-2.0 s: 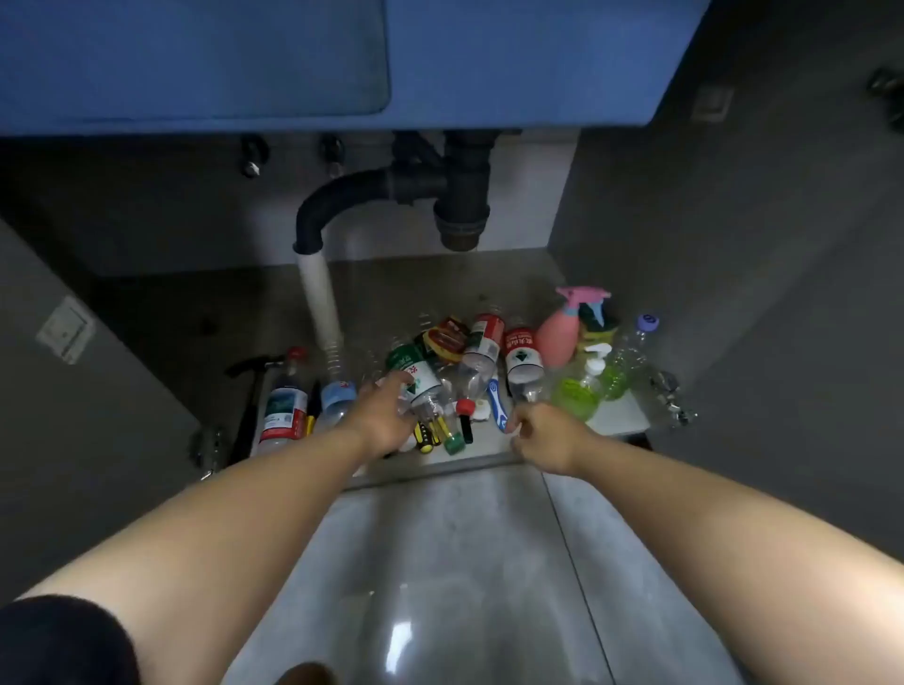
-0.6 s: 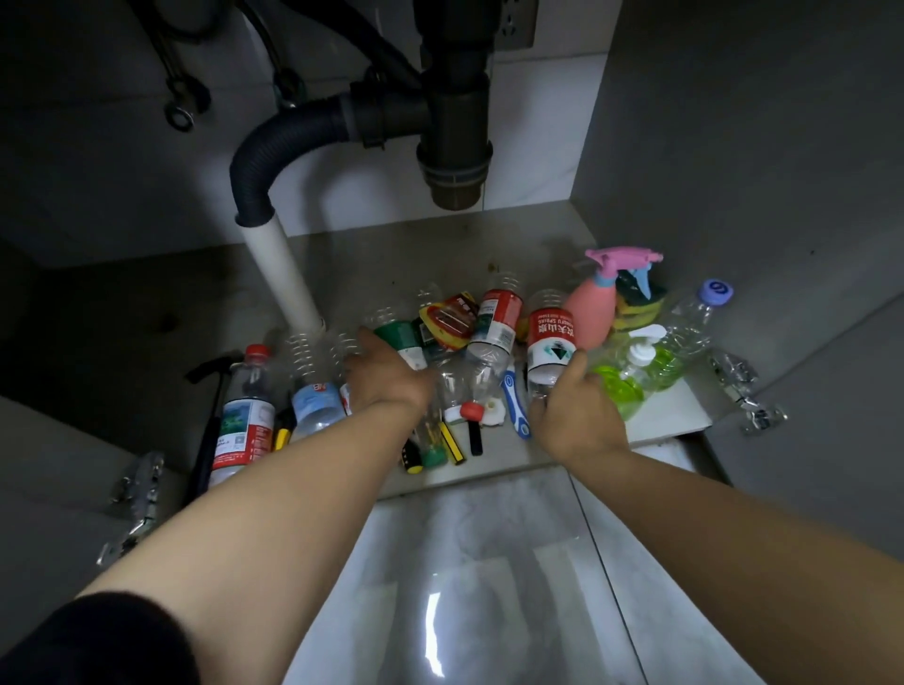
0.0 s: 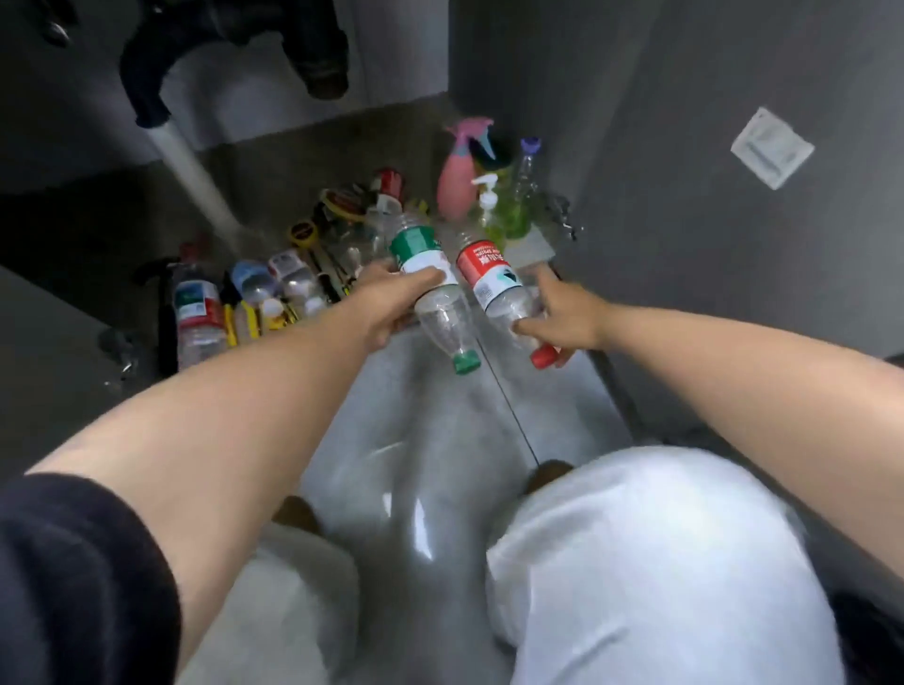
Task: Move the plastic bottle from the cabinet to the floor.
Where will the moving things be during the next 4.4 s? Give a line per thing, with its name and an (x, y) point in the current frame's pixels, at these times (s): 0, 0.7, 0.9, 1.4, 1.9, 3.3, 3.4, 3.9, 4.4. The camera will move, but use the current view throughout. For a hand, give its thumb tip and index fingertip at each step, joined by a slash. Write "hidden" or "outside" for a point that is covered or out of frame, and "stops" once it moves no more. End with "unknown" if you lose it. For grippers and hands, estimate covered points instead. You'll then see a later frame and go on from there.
green-and-white label bottle with green cap: (428, 275) (493, 342) (495, 337) (524, 337) (536, 320) hidden hidden (528, 301) (528, 301)
red-and-white label bottle with red cap: (496, 285) (538, 332) (543, 326) (552, 313) (562, 312) hidden hidden (559, 306) (559, 306)
small bottle with red scenic label: (386, 198) (386, 198) (386, 198) (386, 198) (386, 198) (376, 200) (378, 196) (396, 234) (479, 304)
ribbed clear bottle with white-and-orange label: (292, 271) (292, 271) (292, 271) (292, 271) (292, 271) (264, 241) (264, 241) (279, 246) (434, 262)
left hand: (445, 276)/(431, 270) (510, 340)/(488, 343) (506, 335)/(473, 333) (516, 362)/(502, 338) (531, 362)/(525, 333) (309, 264)/(281, 240) (301, 261)/(279, 237) (294, 270)/(270, 236) (415, 317)/(395, 257)
right hand: (513, 327)/(527, 283) (546, 368)/(557, 332) (547, 370)/(552, 332) (547, 362)/(554, 325) (548, 385)/(540, 344) (362, 230)/(398, 216) (364, 227)/(400, 216) (396, 277)/(419, 253) (476, 348)/(497, 317)

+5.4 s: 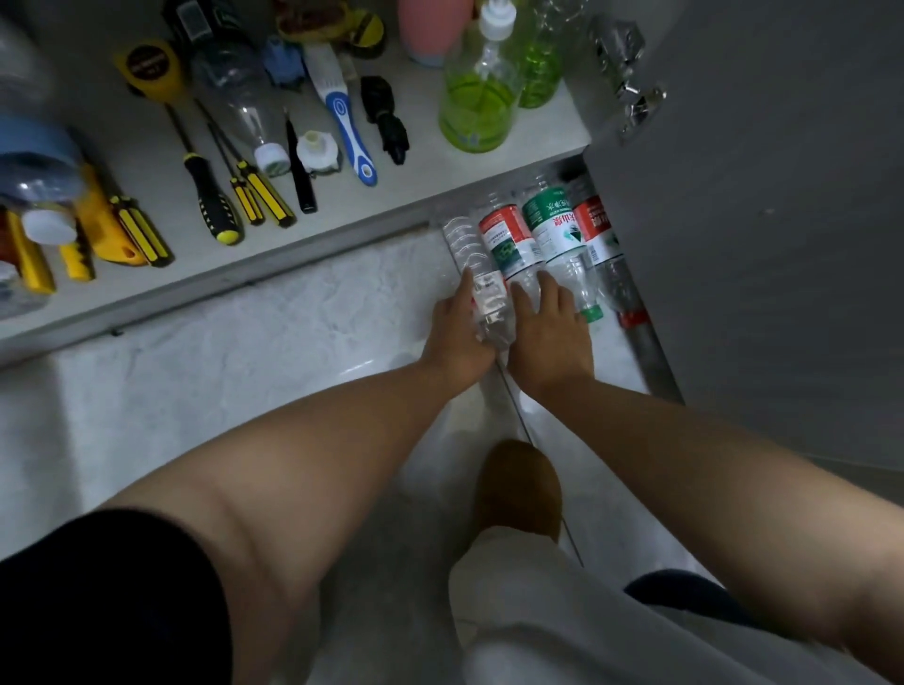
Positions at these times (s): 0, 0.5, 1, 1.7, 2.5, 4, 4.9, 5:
small bottle with red scenic label: (514, 251) (514, 246) (482, 258) stops
large bottle with red scenic label: outside outside outside outside (294, 213) (482, 275) (556, 233) (552, 230)
clear bottle with light blue label: (31, 148) (31, 148) (31, 148) (37, 140) (453, 313) (437, 315) (448, 309) (446, 311)
left hand: (510, 334)/(478, 272) (473, 324)/(477, 269) (78, 240)/(116, 215) outside (300, 258)/(266, 168) (389, 316)/(411, 277) (405, 341)/(427, 308) (404, 336)/(428, 302)
right hand: (505, 346)/(520, 282) (508, 333)/(509, 283) (308, 305)/(301, 297) outside/(67, 125) (437, 351)/(458, 281) (500, 337)/(532, 289) (557, 286)/(589, 230) (546, 282)/(568, 228)

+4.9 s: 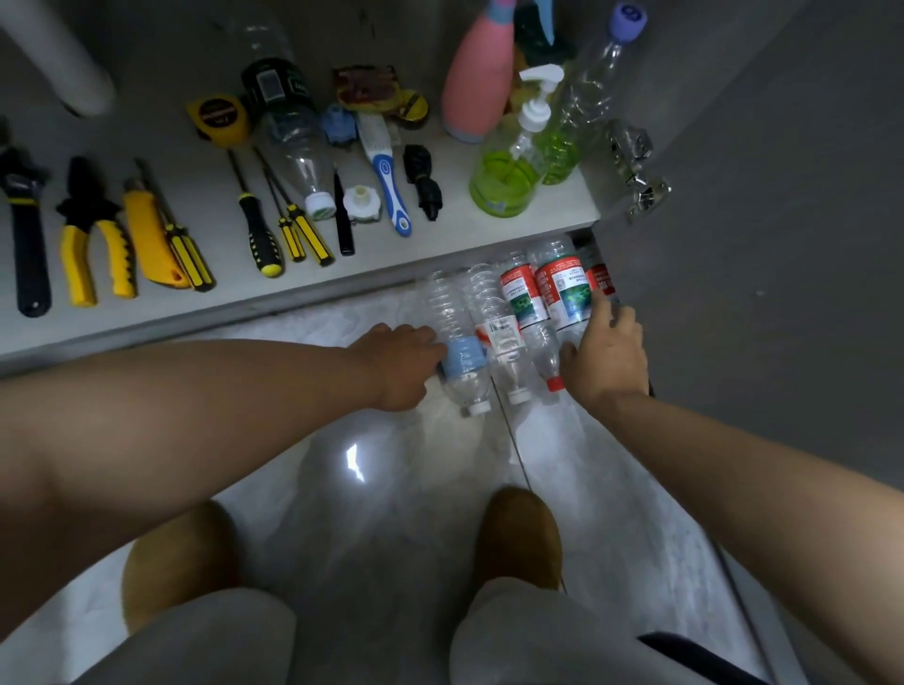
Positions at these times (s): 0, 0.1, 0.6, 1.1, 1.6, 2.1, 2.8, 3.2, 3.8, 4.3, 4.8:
dark green label bottle with white cap: (282, 99) (282, 99) (282, 99) (269, 99) (149, 125) (168, 126) (374, 198) (511, 331) (531, 311) stops
red-and-yellow blister card: (367, 88) (367, 88) (367, 88) (367, 88) (347, 71) (371, 79) (528, 178) (616, 362) (598, 376) (572, 367) (436, 355)
left hand: (422, 381)/(444, 352) (422, 376)/(446, 346) (331, 240)/(347, 231) (217, 174)/(219, 161) (164, 89)/(153, 107) (185, 101)/(173, 108) (420, 163)/(400, 187) (546, 363)/(513, 345) (561, 328)/(523, 324) (493, 304)/(477, 311) (440, 355)/(425, 344)
right hand: (568, 341)/(598, 294) (559, 337)/(581, 291) (385, 255)/(384, 219) (272, 155)/(328, 117) (311, 139)/(320, 93) (354, 127)/(345, 82) (547, 208)/(537, 172) (604, 400)/(636, 345) (581, 412)/(620, 369) (550, 404)/(589, 360) (499, 377)/(544, 325)

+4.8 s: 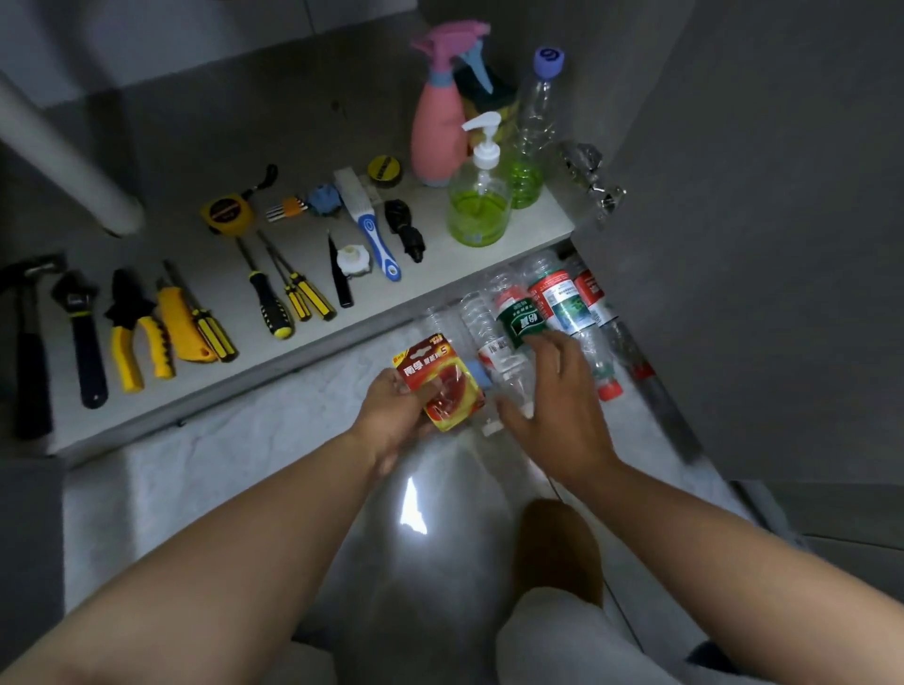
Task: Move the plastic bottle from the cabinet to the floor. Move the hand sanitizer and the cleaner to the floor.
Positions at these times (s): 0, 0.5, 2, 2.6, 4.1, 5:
red-and-yellow blister card: (439, 381) (458, 342) (469, 343) stops
pump bottle of green hand sanitizer: (480, 206) (480, 206) (480, 206) (438, 256) (509, 275) (530, 319)
purple-capped bottle of green cleaner: (531, 138) (531, 138) (530, 111) (509, 131) (660, 461) (628, 418)
left hand: (441, 381)/(428, 373) (459, 343)/(432, 340) (451, 258)/(420, 205) (449, 223)/(415, 187) (708, 239)/(576, 166) (703, 373)/(609, 214)
right hand: (496, 391)/(530, 335) (533, 366)/(551, 301) (479, 145)/(475, 134) (453, 117)/(450, 135) (724, 454)/(699, 440) (849, 219)/(818, 164)

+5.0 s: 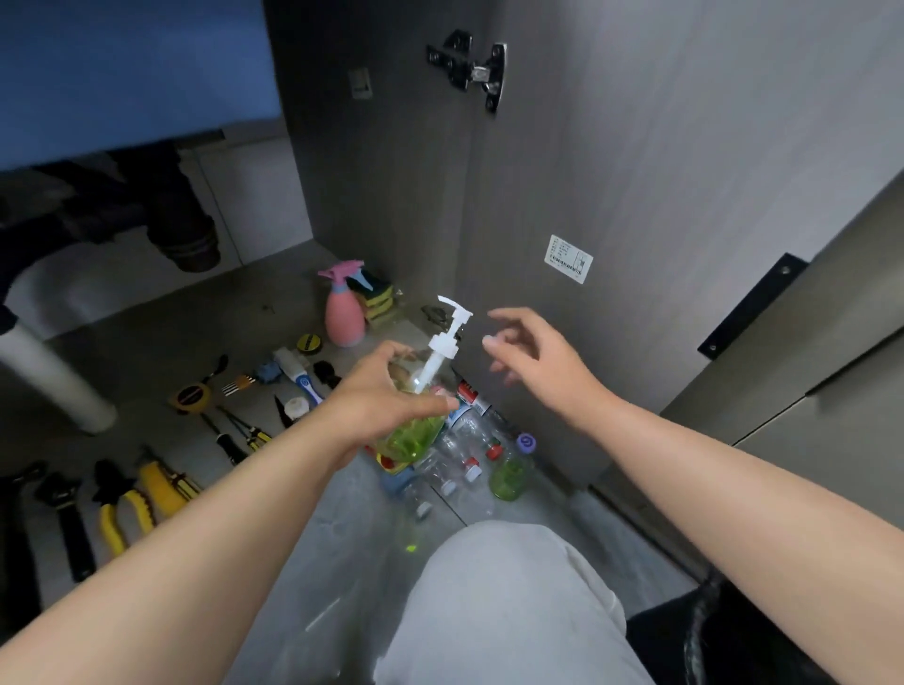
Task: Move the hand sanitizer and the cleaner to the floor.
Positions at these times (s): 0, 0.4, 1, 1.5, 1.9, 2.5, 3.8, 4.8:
pump bottle of green hand sanitizer: (415, 410) (462, 418) (541, 513) (543, 506) (527, 496) stops
pink spray bottle: (343, 314) (343, 314) (343, 314) (343, 314) (343, 314) (343, 314) (337, 409) (334, 466)
left hand: (461, 401)/(424, 351) (509, 432)/(470, 359) (437, 397)/(441, 393) (414, 394)/(423, 393) (406, 389)/(417, 388) (315, 357)/(325, 359) (346, 420)/(321, 391) (329, 439)/(332, 434)
right hand: (484, 341)/(483, 322) (501, 330)/(502, 333) (552, 491)/(548, 483) (568, 486)/(560, 483) (552, 437)/(551, 438) (381, 317)/(378, 286) (328, 337)/(330, 341) (346, 373)/(350, 356)

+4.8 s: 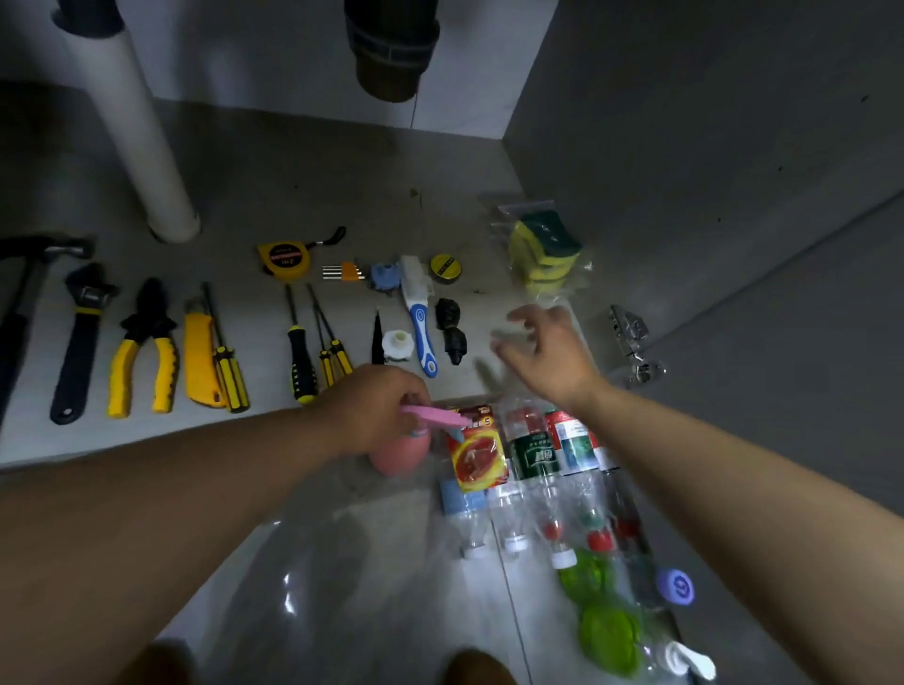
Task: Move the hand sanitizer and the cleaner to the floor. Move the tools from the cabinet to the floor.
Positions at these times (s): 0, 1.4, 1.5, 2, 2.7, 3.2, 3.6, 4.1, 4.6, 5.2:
bagged yellow-green sponges: (544, 251) (509, 204) (478, 200) (444, 253) (475, 242) (563, 268) (608, 394) (541, 584) (532, 614) (533, 599)
left hand: (426, 423)/(431, 416) (567, 237)/(489, 247) (621, 175)/(552, 221) unknown
right hand: (488, 345)/(501, 322) (551, 262)/(589, 198) (540, 283)/(581, 186) unknown

